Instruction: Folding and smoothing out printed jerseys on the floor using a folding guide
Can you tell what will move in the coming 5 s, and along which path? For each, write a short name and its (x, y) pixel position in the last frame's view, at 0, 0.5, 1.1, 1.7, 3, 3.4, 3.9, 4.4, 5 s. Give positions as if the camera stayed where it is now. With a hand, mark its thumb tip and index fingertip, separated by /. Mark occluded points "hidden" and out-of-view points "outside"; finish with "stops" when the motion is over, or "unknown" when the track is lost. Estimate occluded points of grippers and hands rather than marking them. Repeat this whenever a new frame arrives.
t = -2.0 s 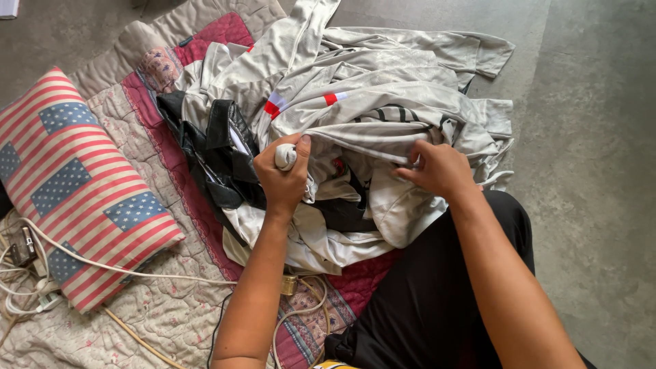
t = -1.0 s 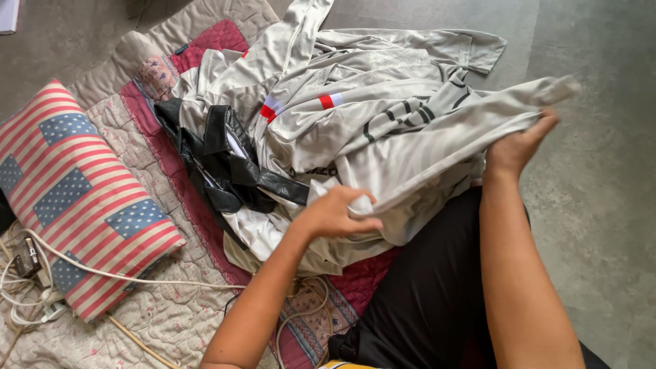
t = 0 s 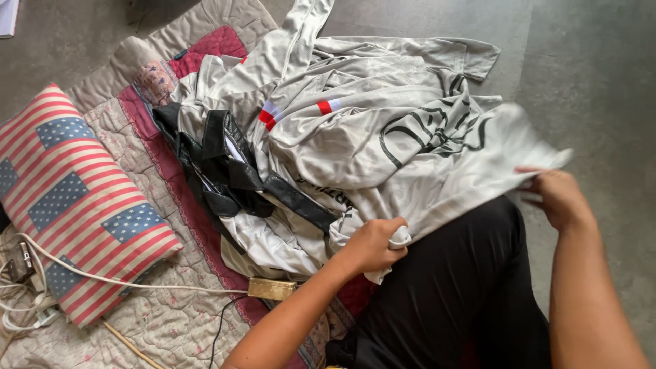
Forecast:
light grey printed jersey with black collar: (400, 169) (384, 162) (382, 153) (386, 152) (389, 151) (391, 155) (400, 149) (472, 131) outside
left hand: (402, 250)/(402, 234) (395, 245)/(392, 237) (393, 243)/(396, 229) (391, 243)/(394, 231) (403, 243)/(406, 214) (360, 242)/(370, 235) (379, 236)/(379, 222) (484, 179)/(476, 163) (610, 255)/(638, 246)
right hand: (534, 188)/(515, 170) (417, 150)/(420, 113) (391, 117)/(393, 113) (391, 114)/(389, 111) (567, 156)/(578, 145) (541, 178)/(533, 155) (520, 158)/(511, 150) (617, 154)/(613, 130) outside

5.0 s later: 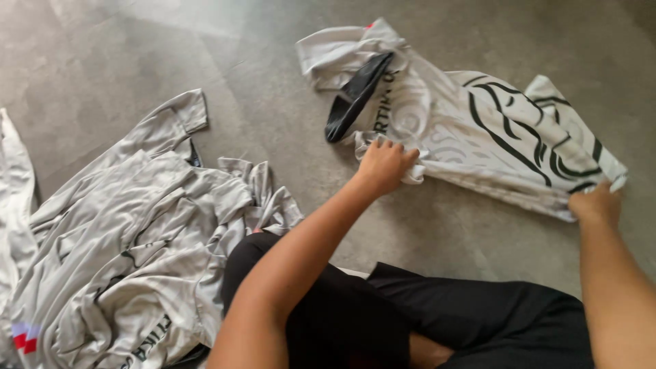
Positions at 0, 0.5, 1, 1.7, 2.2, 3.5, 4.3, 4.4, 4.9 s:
light grey printed jersey with black collar: (456, 133) (484, 168) (460, 186) (448, 182) (441, 182) (441, 184) (430, 181) stops
left hand: (404, 177)/(411, 156) (399, 234)/(403, 205) (404, 252)/(359, 225) (368, 192)/(353, 171) (375, 198)/(360, 170) (386, 194)/(371, 161) (375, 191)/(354, 169) (378, 186)/(353, 169) (383, 178)/(368, 154)
right hand: (584, 197)/(609, 184) (579, 230)/(600, 216) (533, 224)/(576, 234) (528, 219)/(549, 208) (520, 217)/(540, 201) (507, 212)/(531, 189) (500, 207)/(514, 192) (500, 204)/(517, 191) (510, 194)/(527, 179)

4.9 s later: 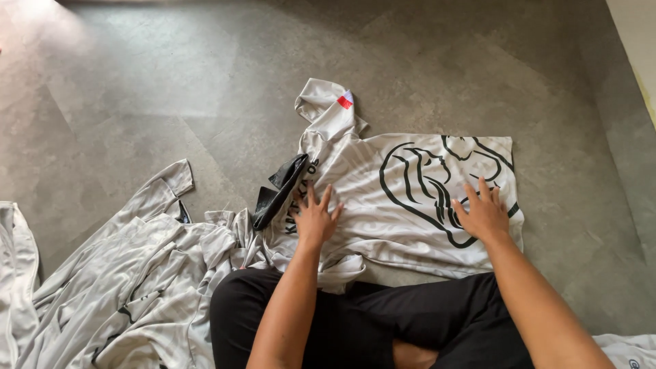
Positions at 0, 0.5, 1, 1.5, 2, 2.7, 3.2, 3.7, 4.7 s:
left hand: (343, 205)/(329, 188) (339, 201)/(323, 193) (352, 154)/(354, 142) (347, 132)/(353, 125) (340, 137)/(340, 138) (322, 160)/(320, 145) (285, 94)/(285, 98) (294, 100)/(274, 87) (319, 137)/(318, 134)
right hand: (453, 201)/(466, 187) (455, 199)/(467, 185) (489, 178)/(498, 171) (500, 170)/(514, 159) (498, 178)/(503, 177) (482, 163)/(494, 149) (483, 170)/(492, 166) (497, 158)/(501, 148) (502, 161)/(490, 162)

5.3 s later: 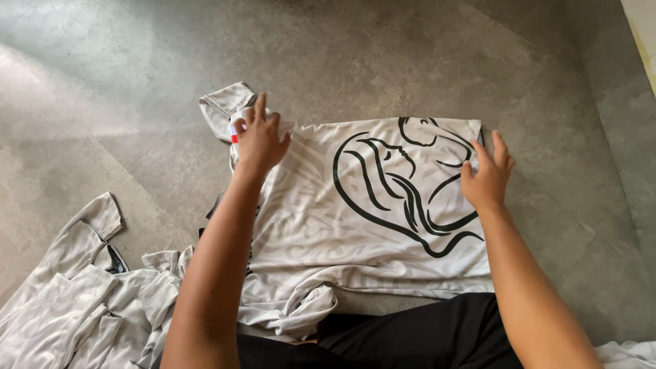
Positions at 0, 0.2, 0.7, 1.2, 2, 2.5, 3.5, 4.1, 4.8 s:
left hand: (289, 138)/(276, 121) (313, 158)/(302, 140) (320, 190)/(301, 164) stops
right hand: (467, 165)/(474, 142) (454, 170)/(459, 150) (437, 175)/(441, 153) (431, 174)/(437, 152) (430, 174)/(438, 151) (430, 175)/(439, 152) (432, 175)/(439, 152) (440, 175)/(446, 162) (467, 144)/(468, 141)

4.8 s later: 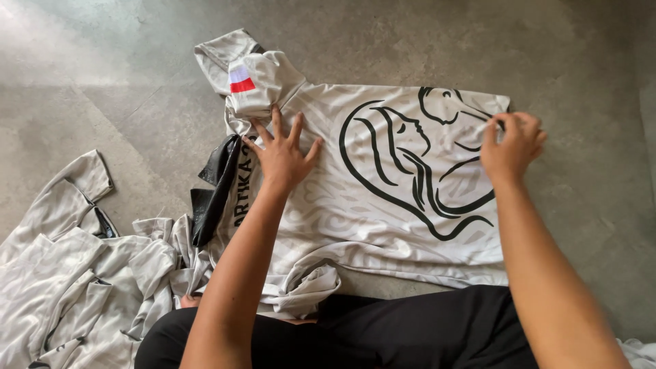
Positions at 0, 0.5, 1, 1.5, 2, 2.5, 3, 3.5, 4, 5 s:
light grey printed jersey with black collar: (354, 179) (356, 177) (352, 171) (358, 176) (358, 175) (355, 163) (350, 135) (348, 133) (350, 138) (350, 154)
left hand: (321, 139)/(299, 114) (309, 118)/(302, 103) (278, 57)/(284, 54) (320, 161)/(302, 130) (325, 189)/(301, 158) (322, 168)/(300, 136) (317, 140)/(299, 109) (315, 138)/(296, 111) (326, 251)/(318, 223) (262, 297)/(255, 280)
right hand: (492, 125)/(493, 122) (514, 95)/(522, 91) (526, 98)/(510, 87) (452, 181)/(462, 154) (439, 211)/(446, 178) (435, 188)/(445, 155) (427, 160)/(437, 129) (429, 157)/(439, 131) (465, 185)/(481, 166) (483, 231)/(489, 238)

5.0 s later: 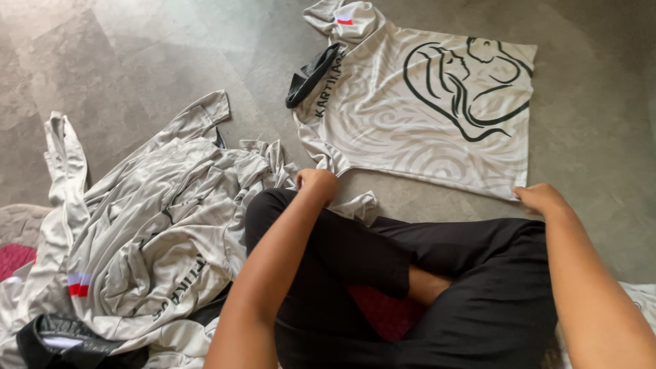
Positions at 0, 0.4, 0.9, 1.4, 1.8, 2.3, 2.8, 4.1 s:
light grey printed jersey with black collar: (412, 108) (412, 106) (409, 104) (404, 97) (406, 97) (407, 99) (408, 100) (385, 86)
left hand: (328, 206)/(323, 196) (314, 149)/(299, 147) (305, 103)/(291, 94) (301, 96)/(296, 94) (313, 102)/(310, 100) (310, 94)/(296, 107) (304, 104)/(295, 114) (294, 95)/(298, 104)
right hand: (513, 190)/(517, 202) (516, 194)/(520, 205) (477, 164)/(481, 151) (447, 173)/(443, 154) (444, 173)/(442, 155) (442, 173)/(441, 154) (439, 165)/(438, 153) (307, 73)/(291, 61)

